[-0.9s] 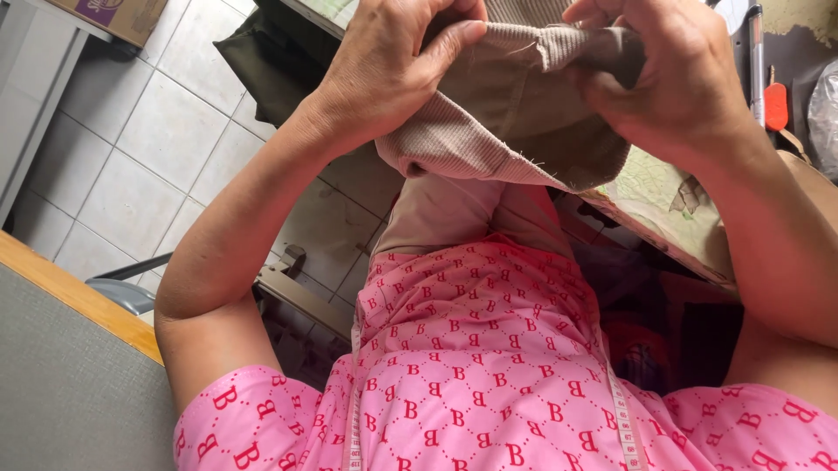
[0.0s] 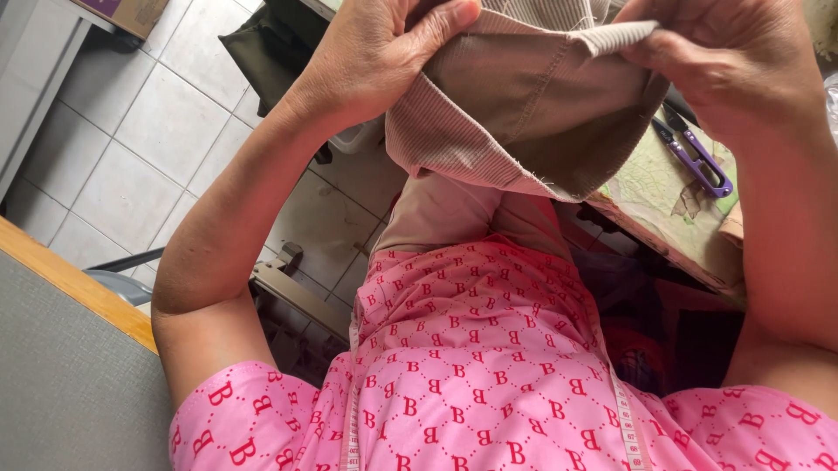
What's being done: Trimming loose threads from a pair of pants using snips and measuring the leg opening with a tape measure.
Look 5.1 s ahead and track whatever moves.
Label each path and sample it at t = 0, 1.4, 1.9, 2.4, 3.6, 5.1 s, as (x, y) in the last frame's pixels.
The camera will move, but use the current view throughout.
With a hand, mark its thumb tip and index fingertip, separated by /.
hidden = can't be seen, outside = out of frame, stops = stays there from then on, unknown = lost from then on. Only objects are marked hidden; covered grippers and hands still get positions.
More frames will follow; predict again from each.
beige corduroy pants: (524, 105) (539, 112) (529, 99) (530, 98) (498, 113) (488, 60)
left hand: (472, 7)/(446, 32) (571, 20)/(519, 49) (532, 8)/(492, 17) (480, 63)/(492, 41) (442, 37)/(456, 47) unknown
right hand: (623, 42)/(619, 28) (638, 28)/(640, 10) (680, 22)/(716, 54) (736, 7)/outside (519, 204)/(545, 179) (603, 11)/(636, 8)

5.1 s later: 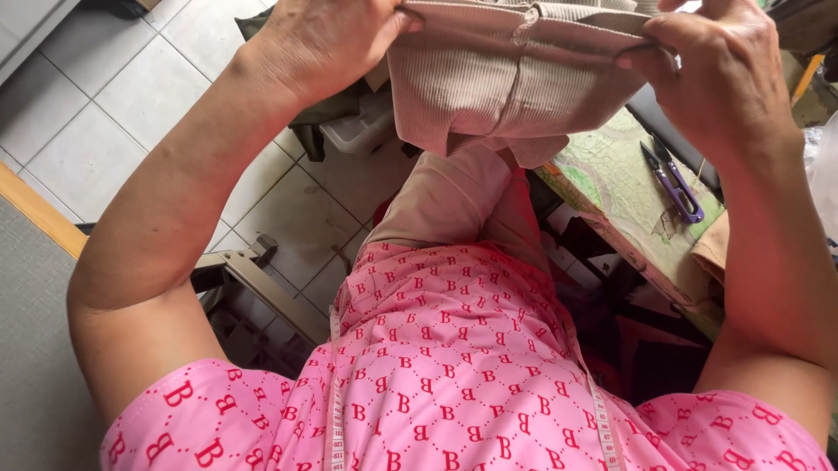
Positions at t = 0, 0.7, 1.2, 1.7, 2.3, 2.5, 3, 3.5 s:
beige corduroy pants: (511, 76) (529, 72) (534, 60) (519, 76) (514, 81) (505, 90) (479, 80) (526, 66)
right hand: (617, 50)/(644, 53) (688, 56)/(737, 56) (708, 13)/outside (642, 39)/(645, 42) (649, 38)/(645, 46) (629, 59)/(636, 49) (506, 102)/outside unknown

